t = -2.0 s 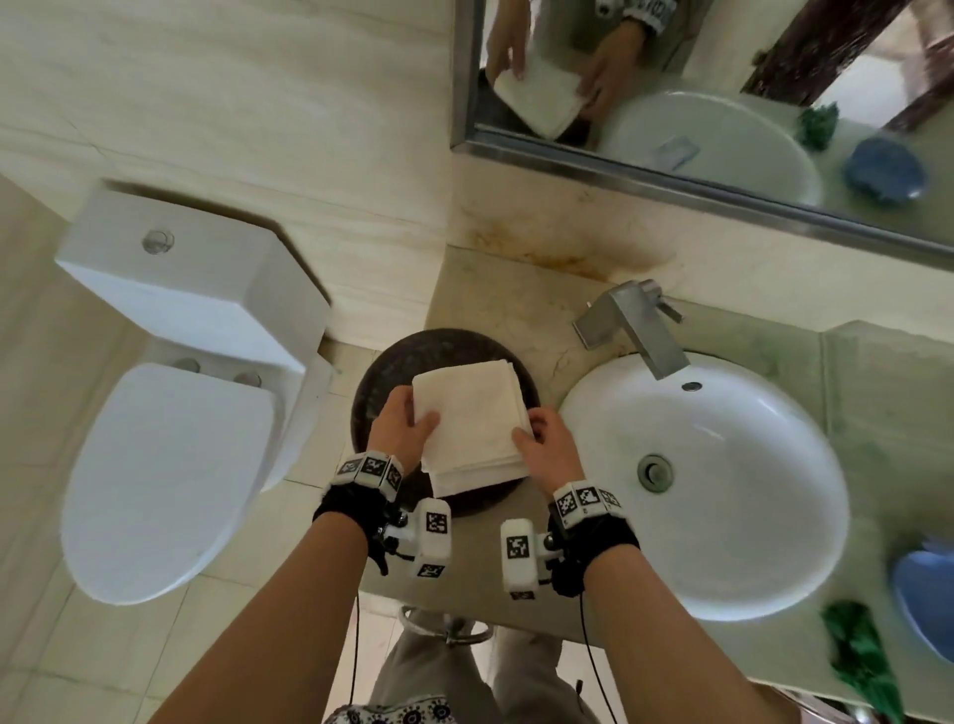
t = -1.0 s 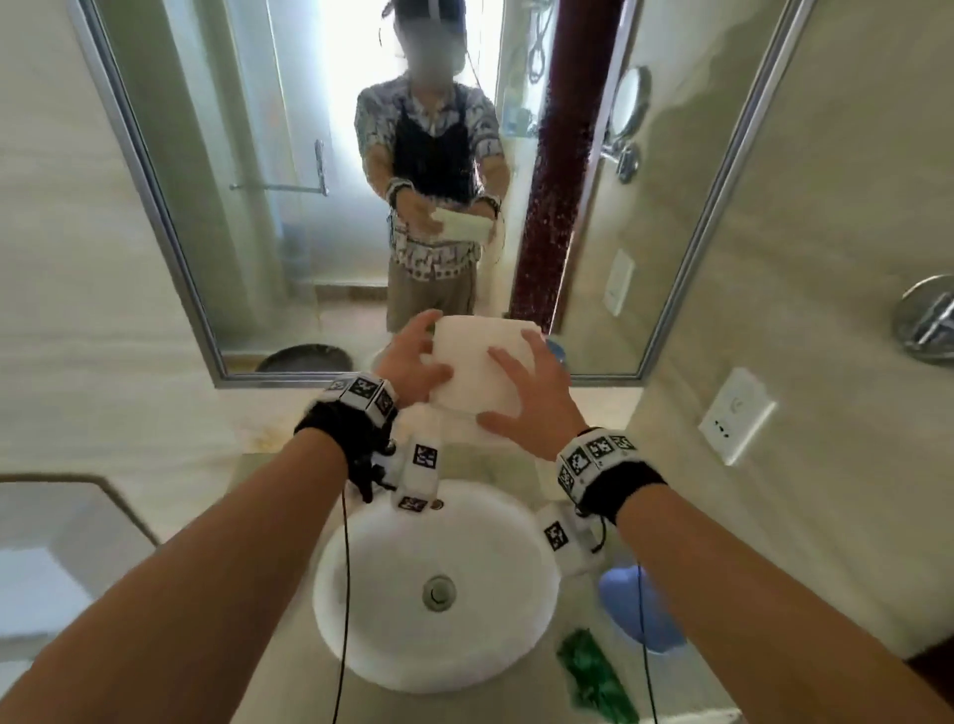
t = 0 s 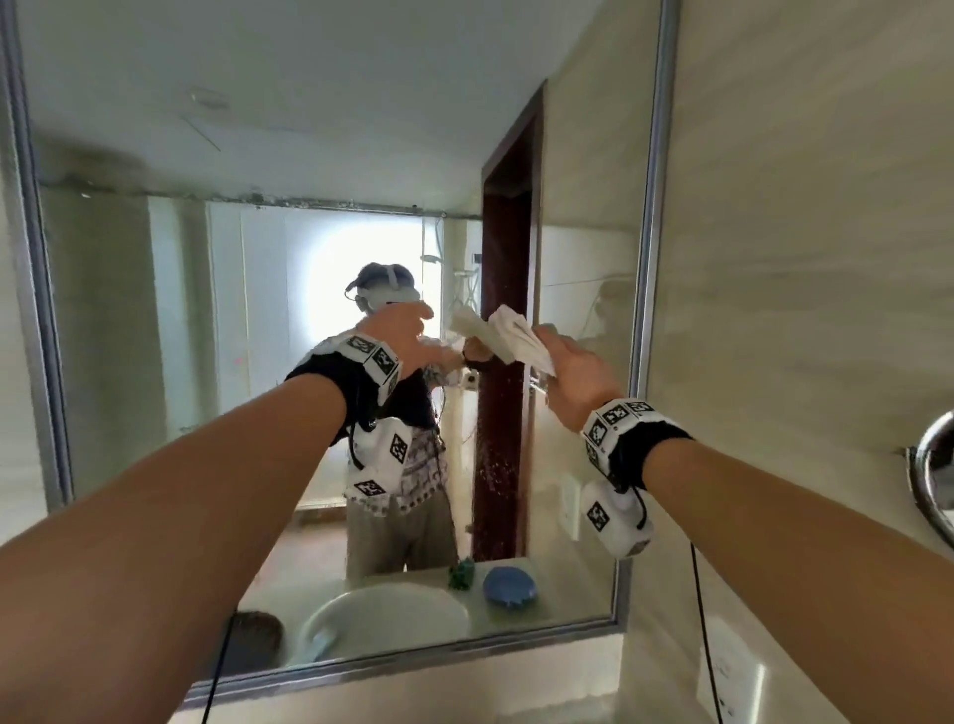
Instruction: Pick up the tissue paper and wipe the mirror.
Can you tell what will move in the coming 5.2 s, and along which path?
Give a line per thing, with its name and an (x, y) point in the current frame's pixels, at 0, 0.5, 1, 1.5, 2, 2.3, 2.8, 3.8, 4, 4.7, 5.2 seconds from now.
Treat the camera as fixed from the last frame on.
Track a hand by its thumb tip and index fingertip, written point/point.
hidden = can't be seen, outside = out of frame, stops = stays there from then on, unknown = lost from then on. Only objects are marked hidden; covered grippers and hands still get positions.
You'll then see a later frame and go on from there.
white folded tissue paper: (522, 339) (563, 275) (589, 284) (584, 286) (512, 306) (521, 334) (591, 306) (532, 280) (524, 325) (492, 294) (529, 280)
left hand: (450, 349)/(429, 328) (426, 319)/(391, 280) (447, 354)/(380, 279) (455, 356)/(384, 278) (449, 359)/(382, 280) (451, 360)/(385, 277) (452, 362)/(385, 276) (452, 363)/(385, 277) (453, 364)/(388, 276) (451, 363)/(387, 276) (426, 362)/(379, 280)
right hand: (552, 377)/(534, 327) (578, 317)/(575, 259) (548, 317)/(574, 283) (555, 275)/(594, 264) (469, 334)/(485, 294) (490, 376)/(493, 337) (555, 289)/(589, 271) (494, 287)/(514, 251) (489, 356)/(497, 315) (454, 324)/(458, 281) (487, 273)/(521, 239)

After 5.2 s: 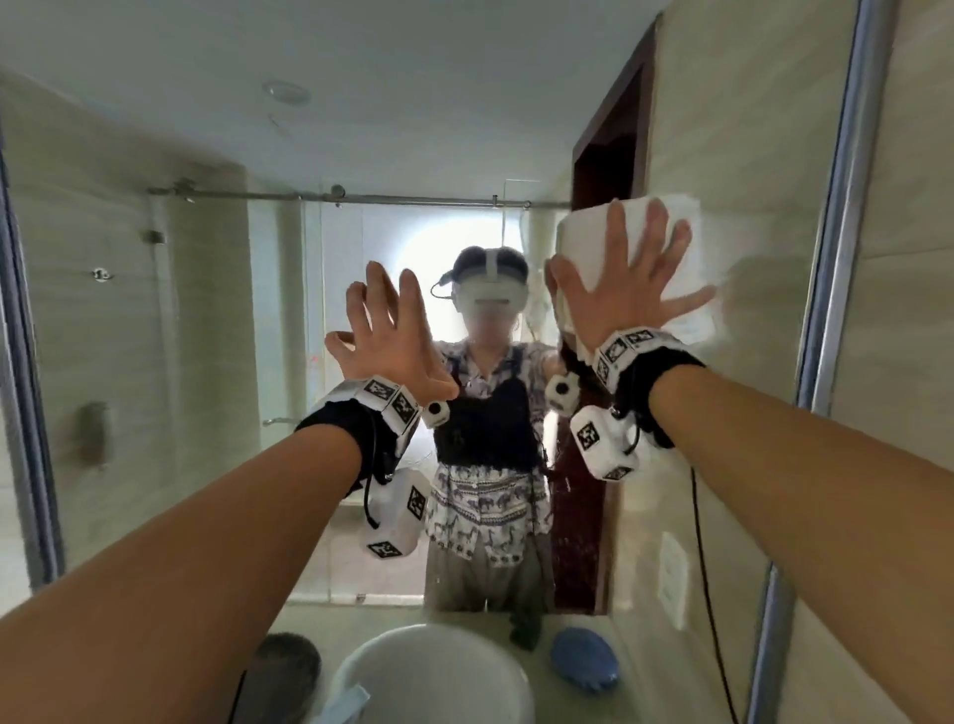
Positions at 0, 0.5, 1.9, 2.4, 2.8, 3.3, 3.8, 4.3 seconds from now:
white folded tissue paper: (629, 269) (513, 401) (436, 234) (392, 317) (354, 375) (338, 259) (293, 323) (270, 215)
left hand: (466, 388)/(403, 271) (410, 405)/(329, 274) (399, 416)/(332, 282) (272, 408)/(217, 279) (226, 414)/(193, 270) (223, 410)/(188, 270) (105, 385)/(61, 245) (36, 405)/outside
right hand: (560, 257)/(618, 204) (468, 459)/(451, 395) (356, 258)/(377, 193) (313, 359)/(319, 294) (295, 437)/(284, 371) (258, 238)/(329, 191) (231, 368)/(243, 292) (188, 194)/(261, 146)

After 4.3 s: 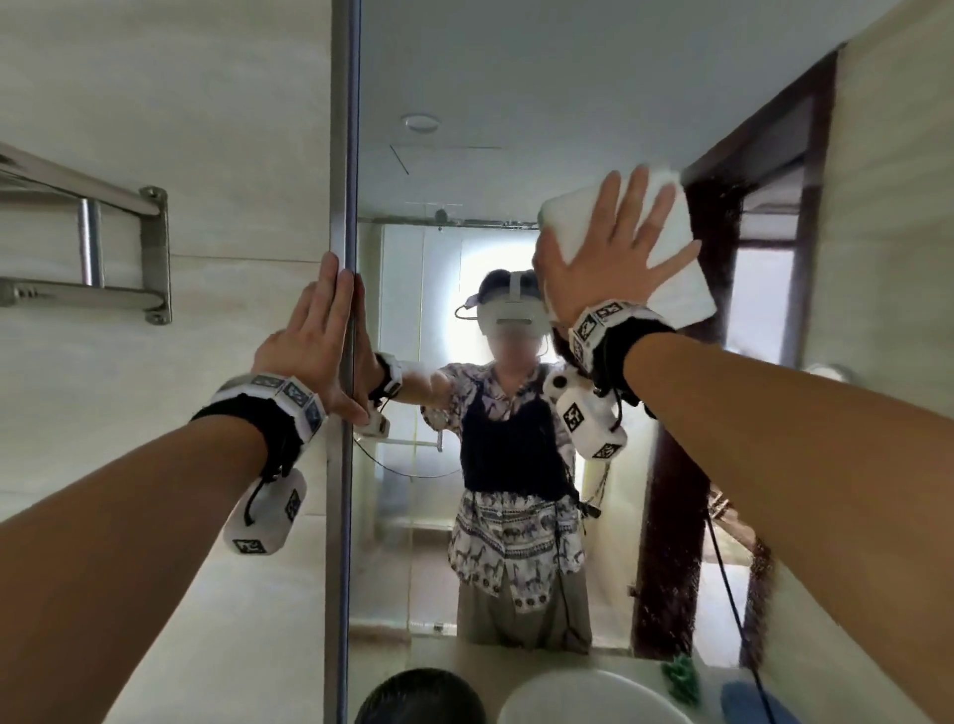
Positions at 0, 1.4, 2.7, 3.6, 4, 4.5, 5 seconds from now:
white folded tissue paper: (625, 251) (556, 306) (423, 394) (421, 394) (422, 411) (552, 425) (574, 442)
left hand: (372, 437)/(347, 267) (370, 438)/(341, 274) (343, 472)/(328, 325) (349, 467)/(330, 331) (324, 441)/(326, 329) (347, 478)/(330, 333) (391, 493)/(384, 405)
right hand: (550, 230)/(619, 183) (481, 321)/(507, 252) (382, 453)/(372, 404) (365, 442)/(363, 387) (380, 467)/(373, 406) (486, 466)/(521, 398) (600, 498)/(564, 436)

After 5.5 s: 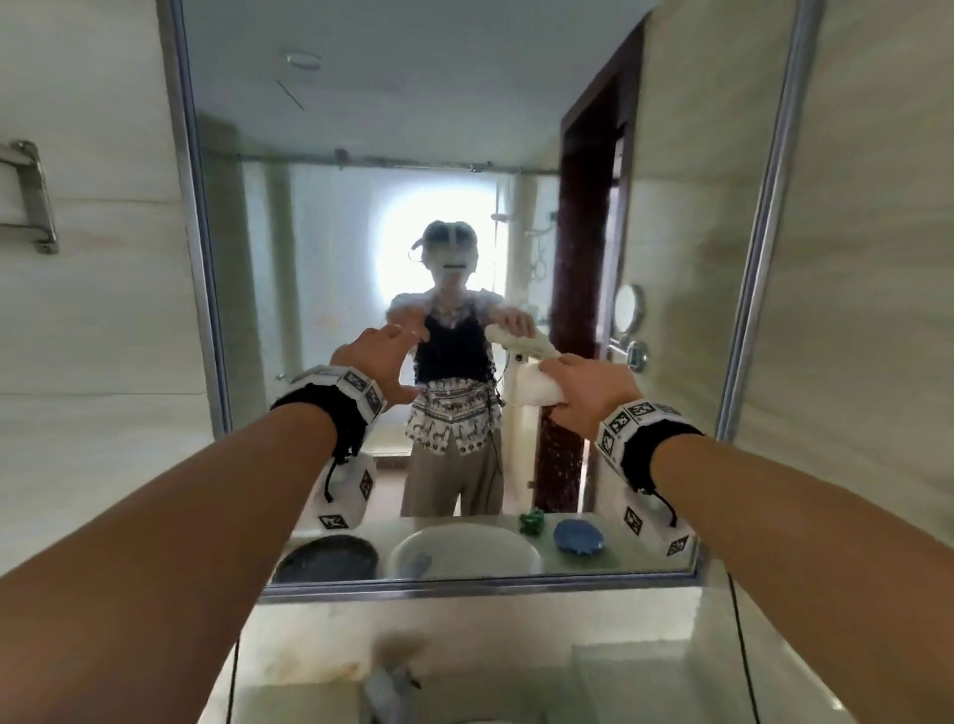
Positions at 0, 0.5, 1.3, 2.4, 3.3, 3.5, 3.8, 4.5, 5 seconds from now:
white folded tissue paper: (538, 382) (692, 386) (682, 373) (685, 400) (629, 384) (624, 416) (624, 402) (541, 405) (546, 339)
left hand: (414, 389)/(413, 335) (543, 410)/(536, 353) (563, 434)/(549, 349) (571, 432)/(550, 347) (569, 434)/(548, 350) (572, 432)/(548, 350) (551, 415)/(551, 352) (502, 443)/(460, 366) (502, 447)/(462, 367)
right hand: (550, 406)/(538, 368) (691, 412)/(702, 385) (624, 404)/(653, 363) (648, 413)/(669, 379) (597, 414)/(598, 379) (596, 455)/(587, 422) (604, 442)/(587, 411) (524, 451)/(502, 425) (514, 370)/(524, 323)

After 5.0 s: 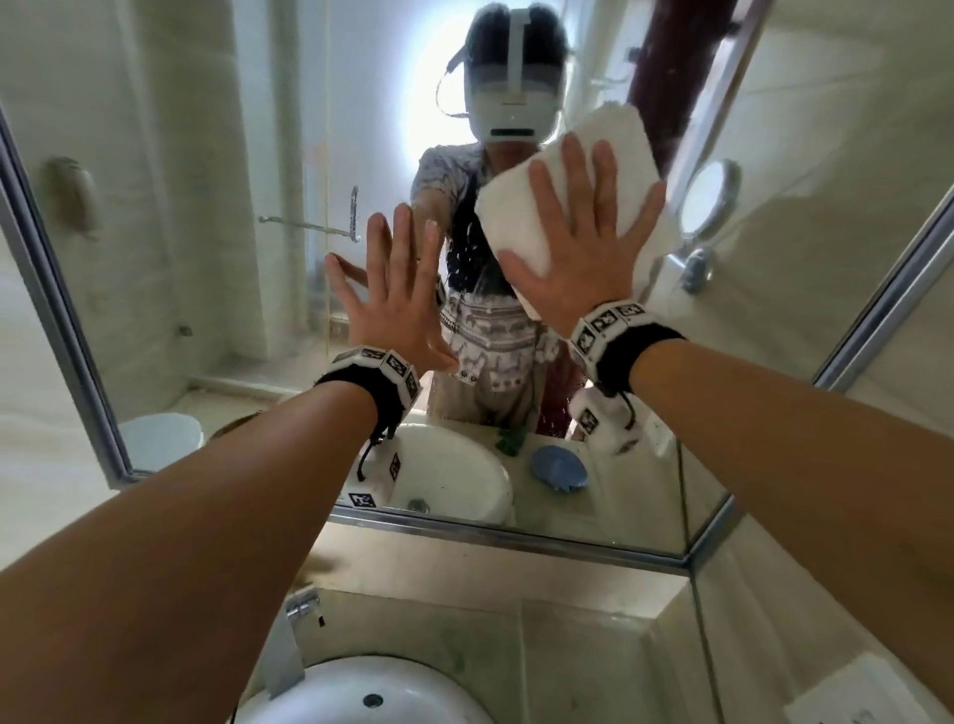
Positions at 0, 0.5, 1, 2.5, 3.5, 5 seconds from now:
white folded tissue paper: (575, 206) (532, 339) (569, 233) (393, 295) (329, 235) (241, 316)
left hand: (468, 370)/(424, 231) (437, 357)/(418, 245) (337, 339)/(310, 208) (329, 347)/(298, 219) (235, 335)/(143, 183) (120, 297)/(99, 176)
right hand: (506, 252)/(542, 168) (493, 398)/(474, 341) (500, 264)/(525, 190) (342, 342)/(335, 286) (274, 286)/(271, 212) (215, 369)/(172, 318)

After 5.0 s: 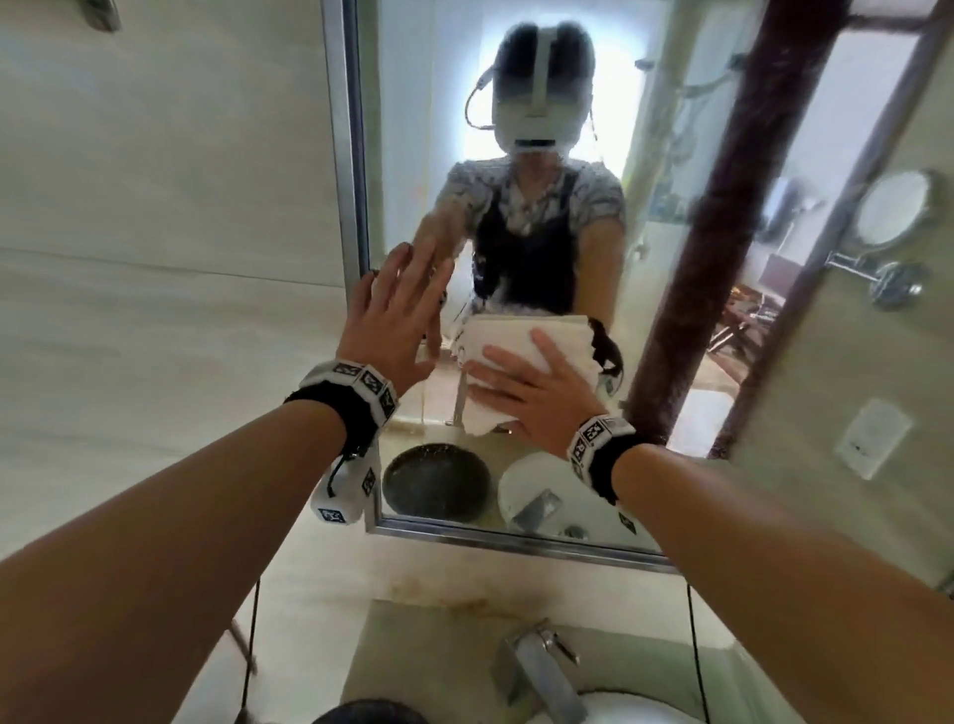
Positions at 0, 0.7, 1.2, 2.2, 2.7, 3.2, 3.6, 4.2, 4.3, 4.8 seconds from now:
white folded tissue paper: (529, 373) (482, 253) (460, 330) (429, 359) (436, 435) (422, 285) (430, 364) (547, 419) (605, 426) outside
left hand: (435, 365)/(442, 263) (360, 365)/(341, 229) (364, 373)/(339, 229) (380, 382)/(343, 261) (373, 392)/(340, 260) (371, 390)/(343, 262) (381, 380)/(344, 264) (386, 383)/(382, 348) (415, 370)/(414, 361) (796, 471)/(775, 479)
right hand: (506, 424)/(470, 380) (431, 305)/(441, 240) (438, 380)/(411, 306) (396, 404)/(387, 349) (432, 478)/(388, 429) (373, 335)/(383, 272) (394, 409)/(382, 357) (521, 452)/(503, 409) (570, 452)/(558, 406) outside

